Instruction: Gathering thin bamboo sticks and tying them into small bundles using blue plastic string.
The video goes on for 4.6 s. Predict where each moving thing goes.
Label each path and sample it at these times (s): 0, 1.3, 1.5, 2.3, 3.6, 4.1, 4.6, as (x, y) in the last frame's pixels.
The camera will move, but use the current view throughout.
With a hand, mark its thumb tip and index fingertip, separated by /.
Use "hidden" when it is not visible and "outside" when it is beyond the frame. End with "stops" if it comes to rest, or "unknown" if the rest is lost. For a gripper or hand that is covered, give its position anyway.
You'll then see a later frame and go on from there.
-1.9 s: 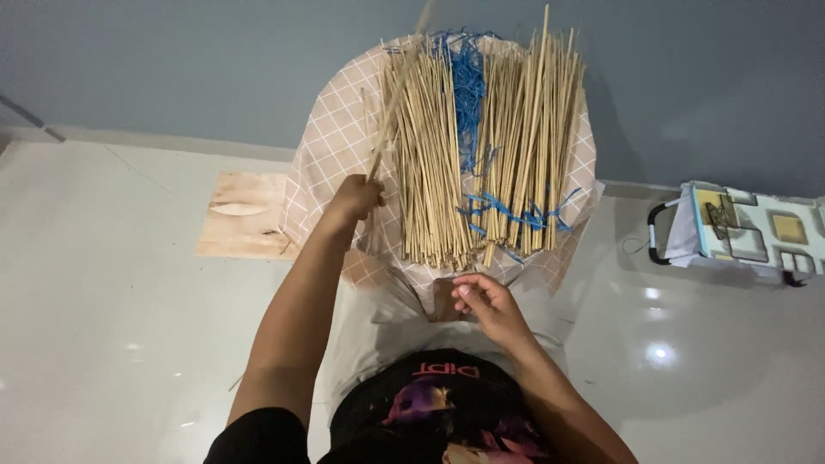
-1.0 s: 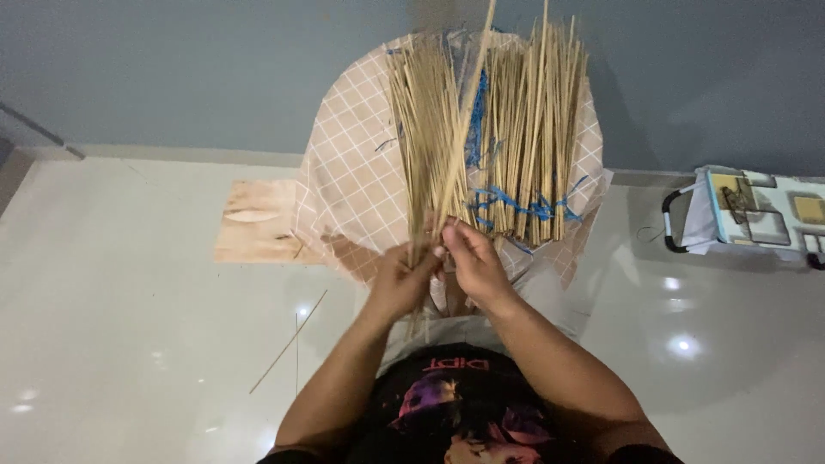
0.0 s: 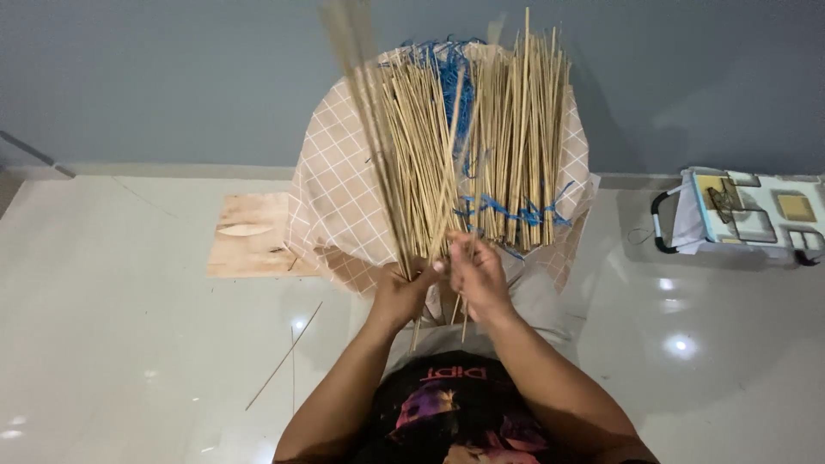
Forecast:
bundle of thin bamboo sticks: (389, 180) (379, 189) (461, 177) (499, 170) (254, 110) (242, 131) (253, 180)
left hand: (440, 269)/(436, 281) (437, 259)/(437, 263) (460, 276)/(451, 274) (460, 302)/(452, 319) (357, 186)/(369, 215) (361, 198)/(364, 222) (424, 228)/(442, 225)
right hand: (458, 242)/(449, 237) (487, 231)/(475, 242) (459, 239)/(452, 247) (510, 234)/(451, 224) (445, 270)/(429, 260) (441, 274)/(428, 265) (435, 273)/(437, 260)

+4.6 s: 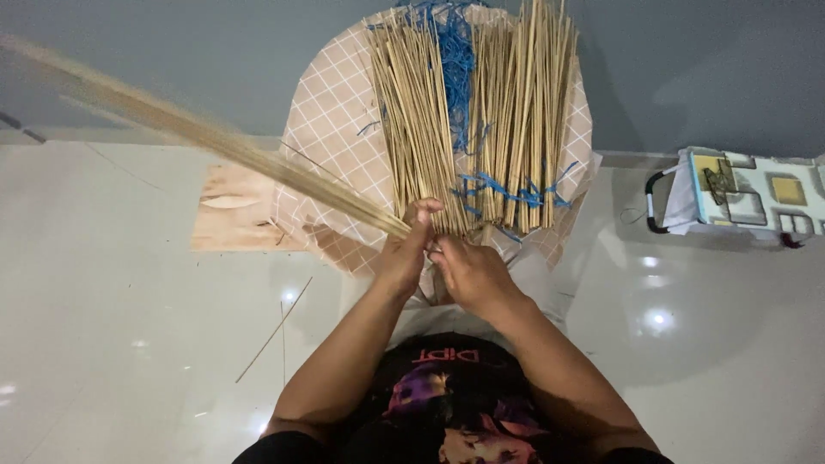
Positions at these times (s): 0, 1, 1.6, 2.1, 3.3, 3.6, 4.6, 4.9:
bundle of thin bamboo sticks: (245, 155) (264, 190) (263, 189) (310, 141) (383, 254) (417, 268) (389, 284) (393, 297)
piece of blue plastic string: hidden hidden hidden hidden hidden (495, 217) (455, 235) (509, 289)
left hand: (428, 211)/(446, 208) (403, 220)/(401, 243) (382, 207)/(392, 253) (435, 240)/(415, 213) (408, 238)/(410, 261) (461, 248)/(478, 237) (467, 241)/(474, 233) (492, 307)/(505, 298)
right hand: (436, 257)/(439, 244) (445, 264)/(446, 281) (453, 279)/(450, 278) (458, 269)/(459, 278) (490, 124)/(491, 128) (498, 211)/(488, 200) (528, 289)/(500, 274) (525, 231)/(507, 244)

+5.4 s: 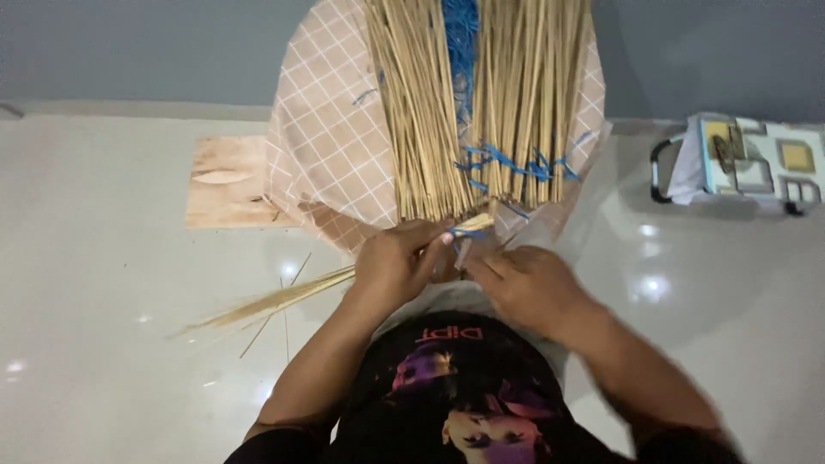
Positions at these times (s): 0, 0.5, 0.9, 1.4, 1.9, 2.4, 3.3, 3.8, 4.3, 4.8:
bundle of thin bamboo sticks: (342, 276) (331, 274) (348, 264) (349, 269) (302, 222) (354, 200) (449, 128) (430, 145) stops
piece of blue plastic string: (464, 236) (449, 216) (483, 247) (455, 230) (469, 252) (508, 244) (491, 211) (455, 212) stops
left hand: (444, 244)/(454, 229) (431, 233)/(433, 227) (460, 267)/(468, 270) (442, 231)/(447, 226) (447, 247)/(448, 242) (491, 241)/(494, 238) (479, 227)/(492, 206) (453, 227)/(454, 203) (446, 221)/(458, 212) (455, 223)/(453, 213)
right hand: (484, 269)/(469, 257) (443, 241)/(441, 240) (491, 255)/(481, 266) (454, 239)/(461, 241) (482, 270)/(484, 274) (491, 247)/(485, 254) (494, 220)/(486, 215) (459, 230)/(459, 220) (464, 218)/(465, 209) (461, 220)/(459, 211)

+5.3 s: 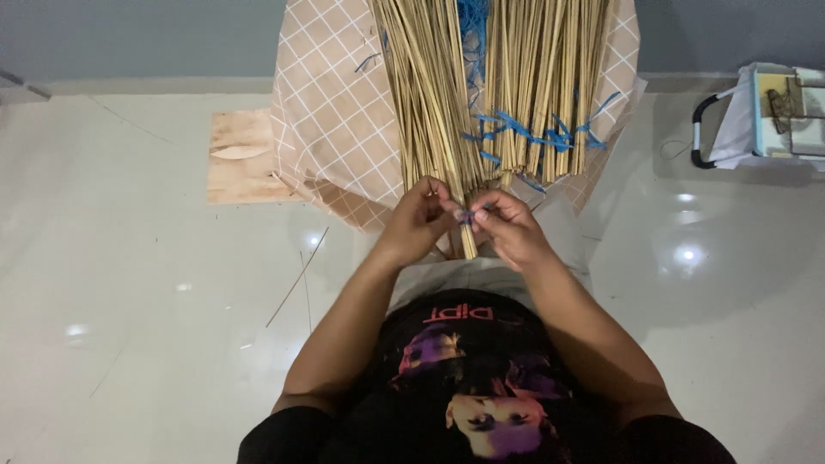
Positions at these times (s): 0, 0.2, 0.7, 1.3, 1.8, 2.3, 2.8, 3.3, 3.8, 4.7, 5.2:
bundle of thin bamboo sticks: (445, 134) (446, 140) (452, 134) (443, 127) (450, 125) (400, 120) (289, 25) (453, 87) (569, 29) hidden hidden
piece of blue plastic string: (467, 217) (469, 226) (470, 215) (463, 214) (470, 214) (423, 234) (350, 122) (484, 238) (582, 131) hidden hidden
left hand: (463, 219)/(450, 200) (463, 232)/(454, 204) (457, 219)/(469, 197) (425, 212)/(432, 203) (433, 202)/(455, 205) (434, 215)/(427, 220) (348, 125)/(347, 123) (490, 230)/(484, 222) (435, 214)/(431, 198) (415, 139)/(401, 128) (402, 106)/(401, 123)
right hand: (476, 212)/(474, 207) (478, 224)/(474, 223) (484, 214)/(479, 214) (492, 219)/(496, 218) (511, 212)/(516, 212) (534, 229)/(518, 235) (533, 238)/(520, 243) (480, 245)/(464, 249) (562, 147)/(570, 146) (544, 226)/(564, 194) (546, 233)/(558, 205)

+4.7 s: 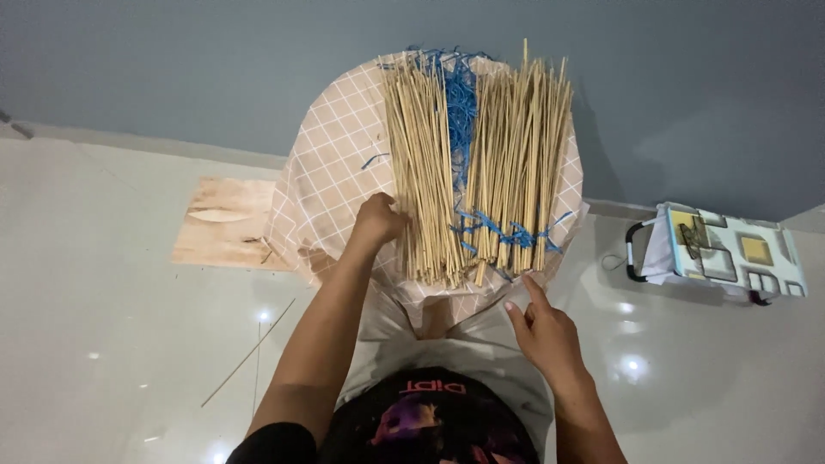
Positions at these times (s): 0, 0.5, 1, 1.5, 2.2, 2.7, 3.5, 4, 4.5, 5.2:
bundle of thin bamboo sticks: (397, 174) (389, 165) (373, 163) (376, 161) (443, 224) (464, 197) (479, 193) (495, 198) (535, 200) (541, 199)
left hand: (402, 218)/(390, 207) (397, 190)/(391, 203) (377, 197)/(378, 202) (381, 229)/(386, 243) (438, 325)/(447, 331) (437, 297)/(445, 316) (440, 297)/(443, 324) (442, 297)/(436, 326) (429, 289)/(427, 320) (424, 293)/(437, 309)
right hand: (511, 306)/(527, 280) (512, 312)/(522, 289) (504, 317)/(510, 292) (497, 301)/(492, 283) (456, 300)/(442, 303) (476, 267)/(461, 266) (448, 273)/(445, 272) (452, 271)/(448, 262) (487, 261)/(474, 265) (482, 261)/(474, 265)

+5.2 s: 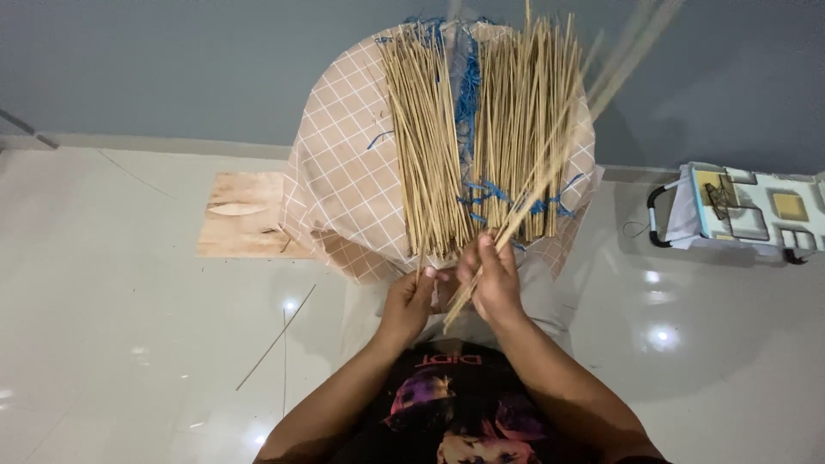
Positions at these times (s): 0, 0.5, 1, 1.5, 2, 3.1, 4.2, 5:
bundle of thin bamboo sticks: (548, 168) (536, 167) (548, 151) (471, 149) (323, 118) (268, 176) (353, 161) (378, 137)
single thin bamboo stick: hidden hidden hidden hidden hidden hidden (461, 119) (445, 142)
left hand: (431, 272)/(447, 288) (432, 271)/(434, 305) (469, 305)/(444, 292) (452, 282)/(454, 284) (373, 178)/(374, 208) (372, 229)/(389, 260) (398, 229)/(389, 243) (419, 221)/(413, 202)
right hand: (489, 236)/(481, 241) (484, 236)/(480, 236) (469, 236)/(450, 257) (415, 254)/(423, 209) (481, 251)/(475, 225) (424, 282)/(424, 293) (468, 189)/(468, 198) (449, 225)/(444, 237)

